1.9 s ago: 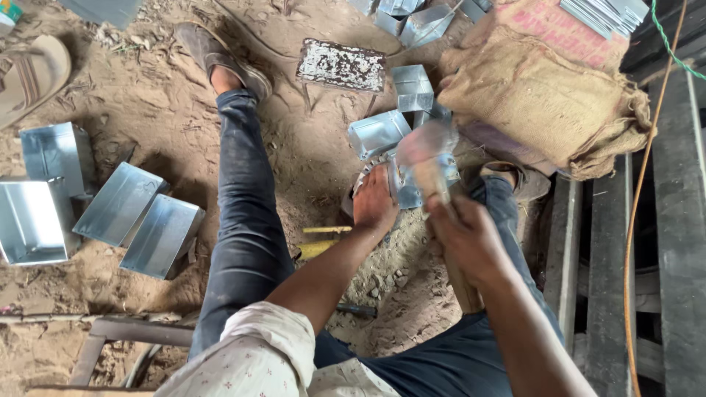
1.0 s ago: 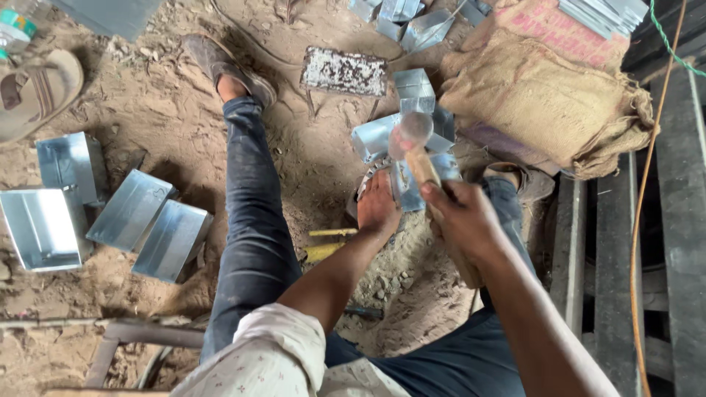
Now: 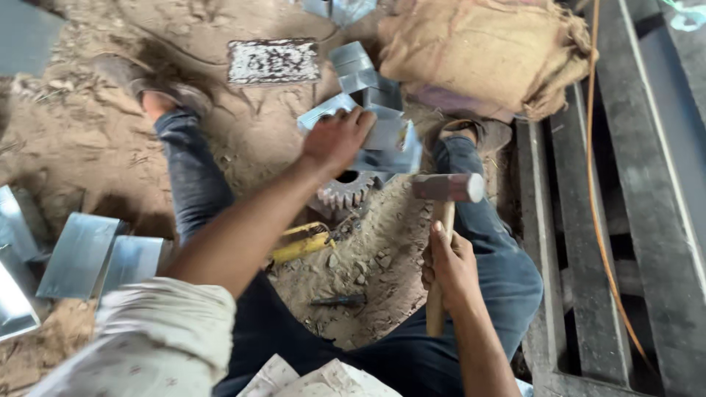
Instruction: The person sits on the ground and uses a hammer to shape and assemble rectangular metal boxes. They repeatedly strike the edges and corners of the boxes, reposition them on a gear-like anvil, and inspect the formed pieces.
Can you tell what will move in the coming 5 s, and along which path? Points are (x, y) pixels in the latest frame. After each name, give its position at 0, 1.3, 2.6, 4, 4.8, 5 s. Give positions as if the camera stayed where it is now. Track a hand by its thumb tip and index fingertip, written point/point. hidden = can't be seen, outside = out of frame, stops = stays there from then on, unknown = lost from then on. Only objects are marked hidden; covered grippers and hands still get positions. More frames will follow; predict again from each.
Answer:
wooden-handled hammer: (443, 218) (435, 181) (427, 165) (434, 199) (451, 194) (449, 195)
rectangular sheet-metal box: (377, 143) (347, 155) (344, 156) (345, 170) (349, 164) (345, 170)
left hand: (350, 134)/(359, 116) (347, 147)/(352, 137) (345, 147)/(350, 139) (340, 139)/(342, 143) (347, 167)/(344, 169) (350, 151)/(352, 150)
right hand: (436, 223)/(432, 246) (418, 186)/(422, 192) (409, 173)/(415, 179) (412, 203)/(418, 214) (453, 198)/(435, 214) (454, 200)/(434, 218)

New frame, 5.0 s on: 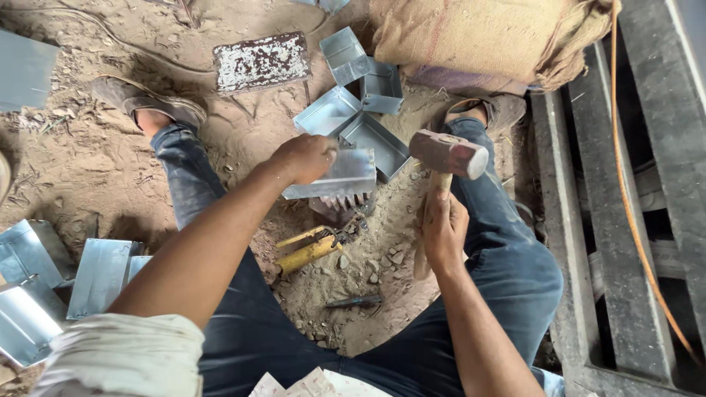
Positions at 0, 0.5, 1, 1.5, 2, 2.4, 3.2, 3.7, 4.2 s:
wooden-handled hammer: (440, 184) (455, 204) (442, 186) (404, 200) (405, 204) stops
left hand: (334, 154)/(337, 152) (345, 142)/(335, 155) (346, 146)/(337, 157) stops
right hand: (445, 190)/(429, 210) (439, 218)/(425, 220) (433, 191)/(422, 206) (394, 208)/(405, 217) stops

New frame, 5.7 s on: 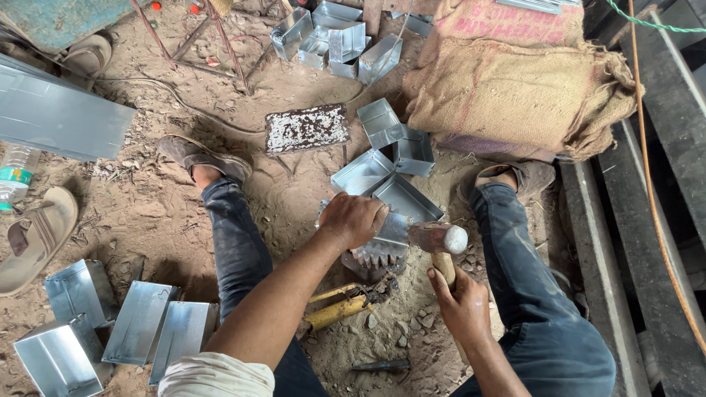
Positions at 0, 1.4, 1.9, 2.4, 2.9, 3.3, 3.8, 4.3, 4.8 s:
wooden-handled hammer: (442, 265) (443, 264) (444, 264) (443, 258) (466, 243) (443, 247) (436, 239) (427, 243) (456, 216)
right hand: (432, 272)/(437, 278) (432, 272)/(437, 276) (433, 271)/(438, 278) (434, 267)/(444, 282) (448, 243)/(451, 248) (430, 253)/(438, 262) (424, 248)/(435, 250) (413, 253)/(433, 257) (443, 228)/(442, 239)

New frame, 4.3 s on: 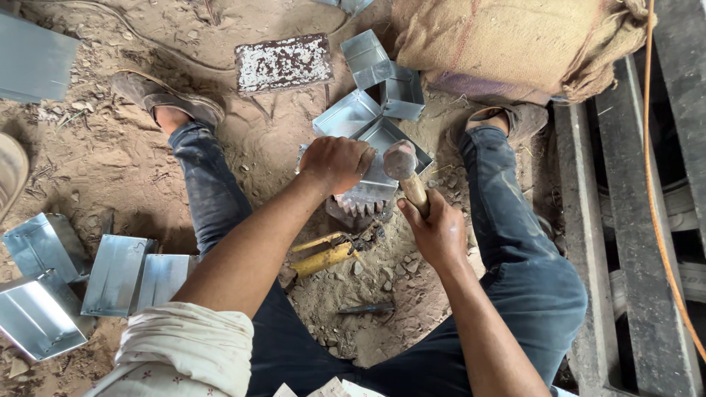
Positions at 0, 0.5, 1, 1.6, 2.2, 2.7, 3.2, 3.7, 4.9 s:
wooden-handled hammer: (414, 191) (446, 160) (422, 177) (423, 181) (415, 204) stops
right hand: (399, 201)/(420, 206) (431, 173)/(430, 185) (408, 189)/(415, 199) (410, 190)/(415, 208) (403, 215)/(409, 224) stops

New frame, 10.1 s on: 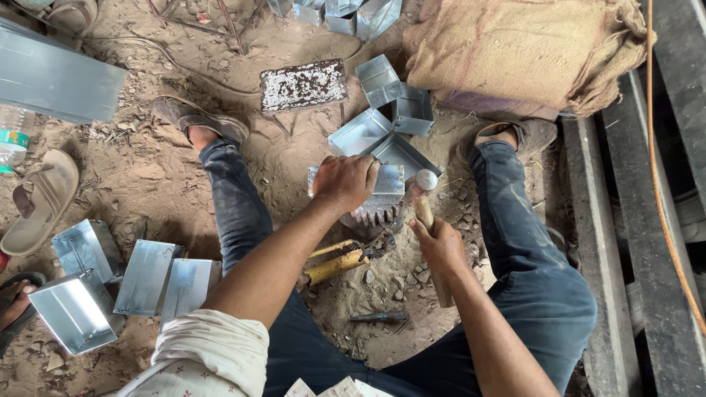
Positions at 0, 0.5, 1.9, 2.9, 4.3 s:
wooden-handled hammer: (424, 212) (425, 212) (425, 213) (425, 213) (455, 200)
rectangular sheet-metal box: (359, 184) (359, 183) (360, 185) (362, 186) (369, 154)
left hand: (377, 164)/(368, 171) (377, 164)/(368, 170) (377, 166)/(369, 173) (371, 211)/(372, 170) (398, 185)/(393, 186)
right hand: (412, 222)/(422, 235) (412, 221)/(421, 236) (411, 221)/(421, 233) (409, 223)/(421, 235) (449, 209)/(444, 222)

